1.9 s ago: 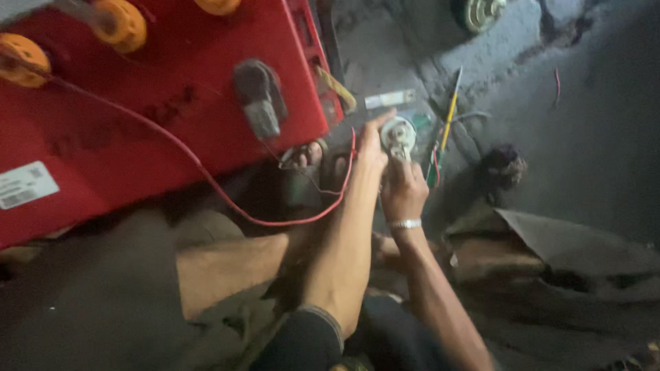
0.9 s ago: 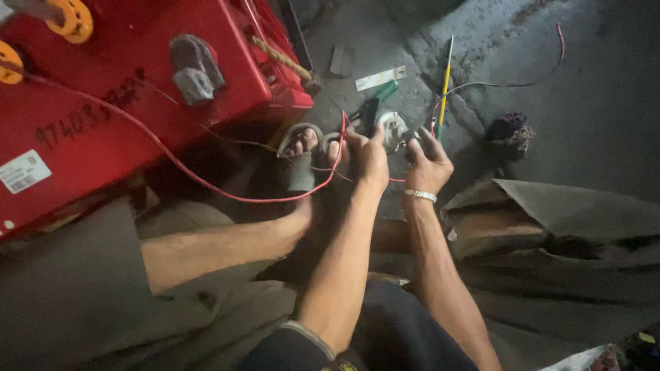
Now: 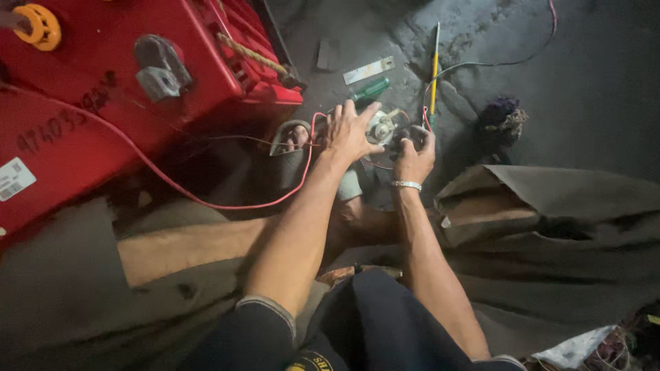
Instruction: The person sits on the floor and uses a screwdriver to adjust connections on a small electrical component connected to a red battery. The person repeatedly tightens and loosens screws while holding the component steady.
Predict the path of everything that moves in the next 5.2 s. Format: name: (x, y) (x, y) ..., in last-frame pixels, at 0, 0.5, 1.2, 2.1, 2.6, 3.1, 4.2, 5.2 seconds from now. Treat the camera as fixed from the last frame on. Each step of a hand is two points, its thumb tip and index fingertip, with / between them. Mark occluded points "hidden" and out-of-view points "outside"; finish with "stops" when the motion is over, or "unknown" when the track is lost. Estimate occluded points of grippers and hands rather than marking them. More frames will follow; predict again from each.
small silver spanner: (415, 129) (411, 128) (411, 121) (413, 129) (416, 135) (420, 126) (421, 127) (427, 121)
right hand: (406, 144)/(412, 133) (402, 134)/(405, 127) (406, 124)/(412, 121) (410, 128)/(412, 126) (407, 130)/(412, 132) (410, 123)/(413, 128) (410, 123)/(414, 126) (415, 118)/(420, 122)

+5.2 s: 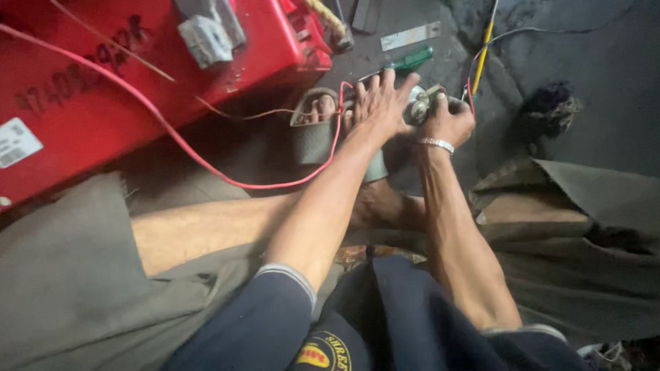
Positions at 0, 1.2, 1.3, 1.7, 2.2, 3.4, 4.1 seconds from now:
small silver spanner: (452, 102) (455, 104) (451, 118) (455, 105) (454, 108) (455, 103) (457, 94)

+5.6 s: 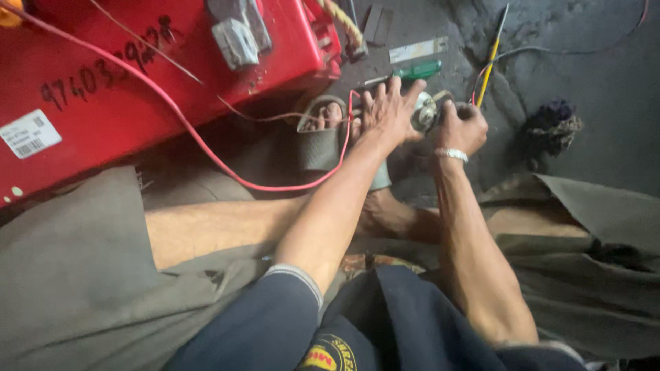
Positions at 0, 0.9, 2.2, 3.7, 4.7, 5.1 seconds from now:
small silver spanner: (462, 109) (468, 107) (462, 126) stops
black wire with red tip: (567, 53) (567, 53) (526, 85) (523, 84) (528, 83) (514, 71)
right hand: (451, 104)/(459, 108) (459, 114)/(466, 111) (457, 113)/(466, 99) (455, 109)/(452, 102) (482, 98)/(483, 93) (590, 113)/(571, 108)

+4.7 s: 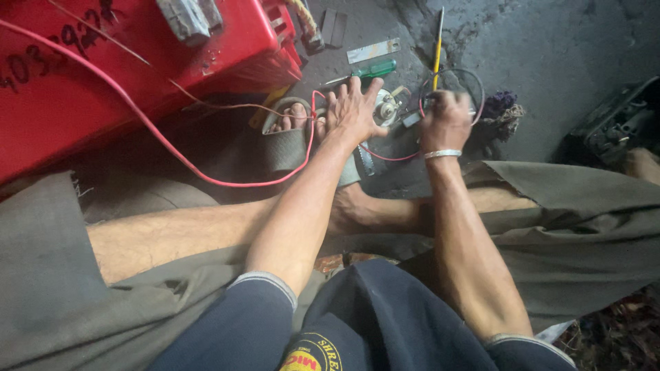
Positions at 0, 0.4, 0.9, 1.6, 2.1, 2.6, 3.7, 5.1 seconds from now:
round silver electrical component: (385, 108) (387, 108) (391, 106) (391, 105) (393, 104) (393, 105) (397, 103) (401, 106)
yellow screwdriver with green handle: (436, 66) (436, 66) (441, 70) (424, 150) (371, 155) (375, 155) (395, 132) (388, 119)
black wire with red tip: (471, 74) (460, 68) (474, 50) stops
left hand: (382, 134)/(376, 78) (385, 134)/(381, 78) (391, 133)/(384, 80) (395, 129)/(391, 77) (398, 128)/(400, 76) (396, 128)/(400, 77) (402, 128)/(404, 75) (403, 132)/(406, 77)
right hand: (435, 102)/(436, 97) (528, 112)/(512, 109) (437, 113)/(452, 108) (469, 178)/(481, 154) (458, 174)/(455, 148) (459, 181)/(457, 150) (466, 137)/(482, 114) (466, 129)/(479, 138)

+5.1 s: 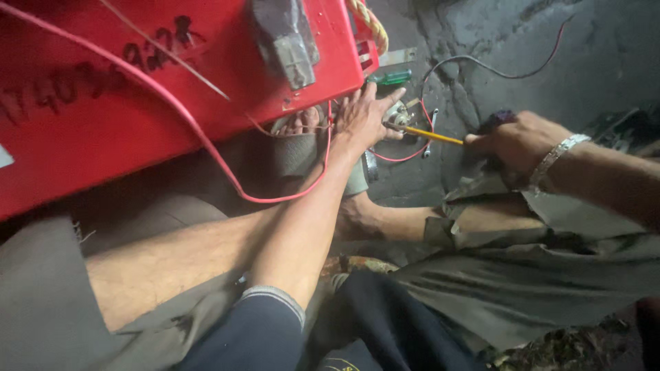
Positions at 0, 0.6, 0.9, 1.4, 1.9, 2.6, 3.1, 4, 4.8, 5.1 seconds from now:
yellow screwdriver with green handle: (445, 139) (450, 135) (450, 145) (448, 138) (449, 137) (447, 141) (449, 141) (444, 146) (466, 140) (496, 123)
right hand: (469, 144)/(477, 153) (494, 164)/(495, 130) (487, 167)/(476, 151) (492, 154)/(483, 128) (476, 151)/(493, 134) (474, 155)/(471, 152) (477, 151)/(462, 124) (473, 163)/(458, 138) (485, 124)/(479, 113) (515, 111)/(512, 112)

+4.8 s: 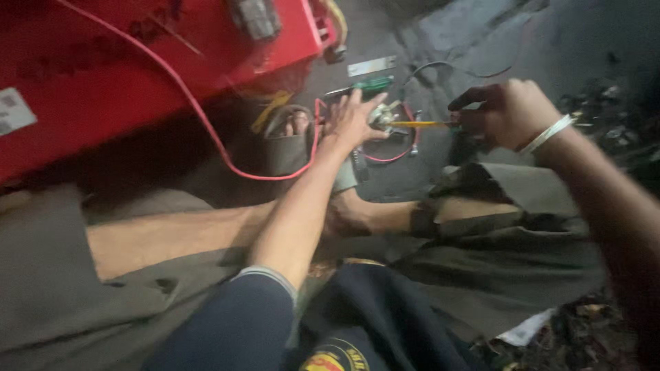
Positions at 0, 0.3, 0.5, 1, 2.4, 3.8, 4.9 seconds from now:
yellow screwdriver with green handle: (433, 125) (474, 113) (483, 113) (478, 126) stops
black wire with red tip: (459, 69) (459, 69) (459, 69) (459, 69) (455, 94) (456, 93) (428, 30)
right hand: (463, 116)/(459, 108) (498, 106)/(498, 109) (500, 114)/(506, 121) (509, 44)/(523, 32) (415, 127)/(416, 126) (413, 123)/(414, 124) (379, 82)/(370, 59)

